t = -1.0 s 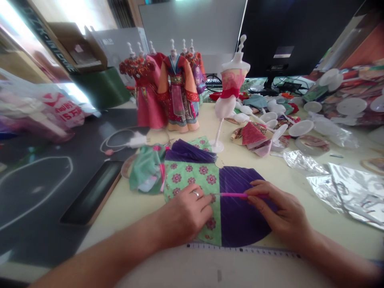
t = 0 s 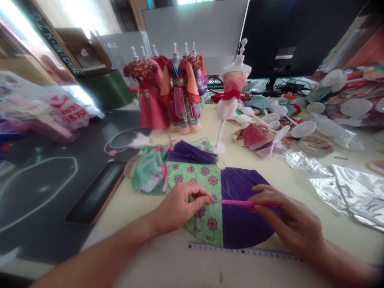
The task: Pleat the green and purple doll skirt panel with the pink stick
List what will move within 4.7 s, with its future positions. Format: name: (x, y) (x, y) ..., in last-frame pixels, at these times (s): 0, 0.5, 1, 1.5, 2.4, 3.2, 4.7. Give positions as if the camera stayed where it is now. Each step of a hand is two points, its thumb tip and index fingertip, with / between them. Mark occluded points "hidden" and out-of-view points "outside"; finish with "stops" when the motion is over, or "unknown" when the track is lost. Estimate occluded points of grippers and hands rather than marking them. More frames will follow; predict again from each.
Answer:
pink stick: (247, 203) (247, 203) (246, 205) (245, 206) (241, 220) (241, 220) (243, 216)
left hand: (210, 198)/(213, 203) (211, 202)/(212, 208) (211, 202)/(212, 209) (208, 201)/(209, 208) (202, 238)/(198, 249) (201, 239)/(197, 248) (196, 247)/(201, 251)
right hand: (259, 205)/(254, 204) (259, 205)/(255, 204) (258, 205)/(252, 205) (258, 207)/(253, 207) (253, 220)/(249, 225) (253, 219)/(248, 225) (251, 214)/(248, 221)

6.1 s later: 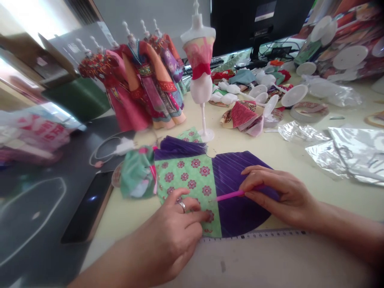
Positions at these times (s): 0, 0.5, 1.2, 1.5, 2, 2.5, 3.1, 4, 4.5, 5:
pink stick: (239, 193) (242, 196) (240, 195) (239, 197) (239, 197) (239, 198) (238, 215) (234, 222) (235, 222) (239, 216)
left hand: (198, 230)/(202, 241) (196, 196)/(198, 201) (199, 202)/(202, 209) (198, 202)/(202, 209) (198, 203)/(203, 208) (200, 204)/(204, 209) (189, 208)/(193, 213) (187, 242)/(190, 262) unknown
right hand: (250, 189)/(245, 194) (252, 194)/(249, 197) (248, 195)/(243, 197) (249, 195)/(243, 197) (248, 195)/(244, 198) (249, 197)/(244, 200) (251, 210)/(245, 219) (243, 217)/(239, 226) (245, 217)/(242, 228) (251, 210)/(248, 219)

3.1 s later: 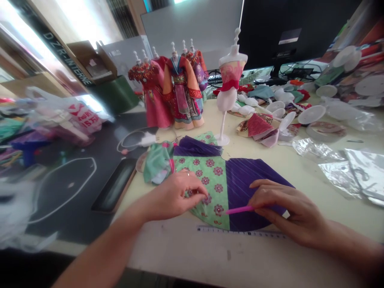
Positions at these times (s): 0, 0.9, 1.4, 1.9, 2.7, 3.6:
pink stick: (248, 209) (245, 215) (245, 215) (250, 210) (254, 199) (253, 197)
left hand: (205, 197)/(208, 202) (200, 225)/(203, 240) unknown
right hand: (261, 207)/(256, 211) (253, 212)/(249, 218) (255, 212)/(251, 220) (261, 207)/(258, 213) (265, 200)/(259, 200) (265, 199)/(259, 199)

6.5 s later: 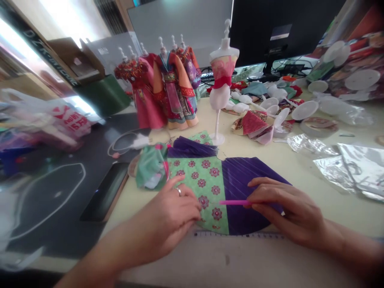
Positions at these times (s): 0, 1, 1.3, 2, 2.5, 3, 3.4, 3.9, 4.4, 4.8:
pink stick: (246, 202) (254, 197) (254, 198) (254, 199) (253, 198) (258, 200) (260, 199) (257, 198) (318, 131) (317, 138)
right hand: (257, 203)/(251, 205) (257, 196)/(253, 196) (260, 197)/(253, 197) (261, 197)/(256, 199) (261, 198)/(256, 198) (262, 201)/(258, 203) (262, 198)/(257, 200) (264, 197)/(259, 199) (325, 137)/(324, 137) (321, 135)/(322, 141)

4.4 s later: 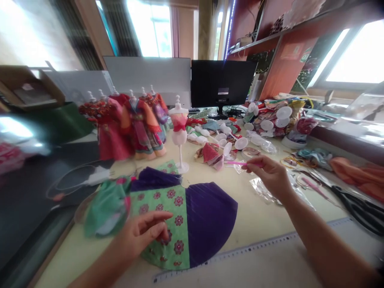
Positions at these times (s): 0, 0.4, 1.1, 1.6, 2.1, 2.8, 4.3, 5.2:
pink stick: (239, 163) (245, 166) (237, 173) (237, 176) stops
green doll top with pink trim: (107, 207) (107, 207) (107, 207) (107, 207) (107, 207) (107, 207) (70, 224) (115, 265)
left hand: (168, 222)/(173, 217) (165, 221)/(172, 218) (166, 223)/(172, 221) (166, 221)/(172, 220) (139, 197)/(137, 209) (91, 189)/(100, 185) (71, 179)/(58, 203) (102, 214)/(106, 231)
right hand: (246, 166)/(246, 166) (248, 163)/(251, 166) (239, 174)/(245, 177) (241, 178)/(244, 180) (221, 194)/(221, 196) (213, 215)/(217, 219) (214, 218)/(210, 218) (168, 224)/(150, 264)

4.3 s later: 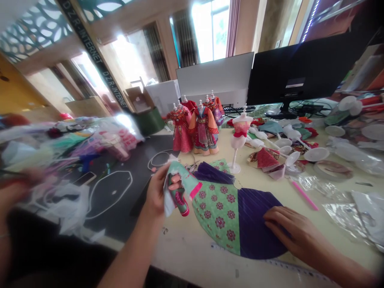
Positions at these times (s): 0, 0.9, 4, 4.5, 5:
green doll top with pink trim: (181, 189) (199, 220) hidden hidden (206, 186)
left hand: (175, 163)/(171, 176) (187, 188)/(190, 199) unknown
right hand: (268, 223)/(264, 222) (230, 211)/(215, 231) outside unknown

